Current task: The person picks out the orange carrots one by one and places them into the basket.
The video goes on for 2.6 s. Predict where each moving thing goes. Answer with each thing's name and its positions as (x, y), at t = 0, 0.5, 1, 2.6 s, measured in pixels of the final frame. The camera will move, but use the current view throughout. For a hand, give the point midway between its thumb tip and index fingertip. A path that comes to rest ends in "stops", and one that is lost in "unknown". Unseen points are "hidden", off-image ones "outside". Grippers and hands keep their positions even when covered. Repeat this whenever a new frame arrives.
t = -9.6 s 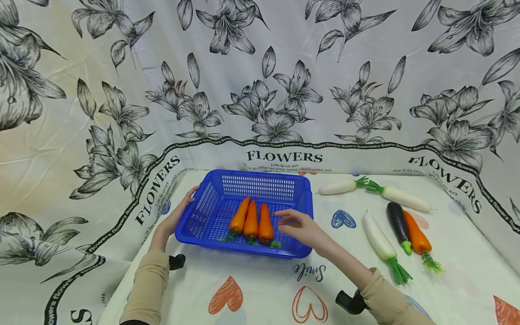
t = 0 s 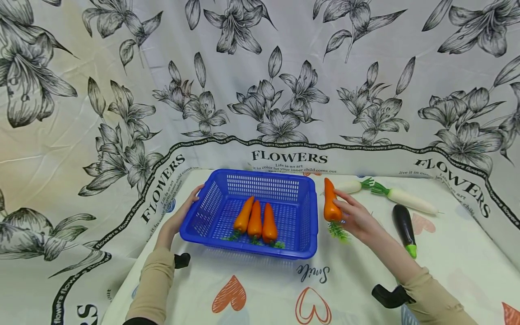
orange carrot with green leaves: (331, 202) (308, 198) (289, 197) (281, 220)
right hand: (329, 195) (307, 191) (288, 190) (274, 213)

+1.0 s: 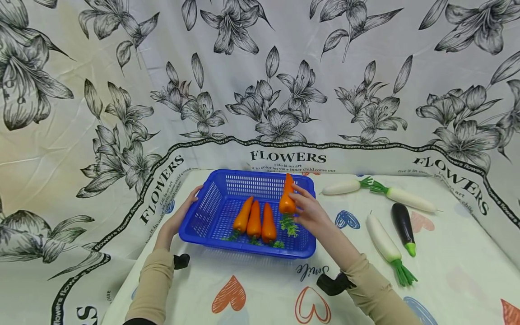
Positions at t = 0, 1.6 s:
orange carrot with green leaves: (288, 197) (280, 219)
right hand: (286, 190) (273, 213)

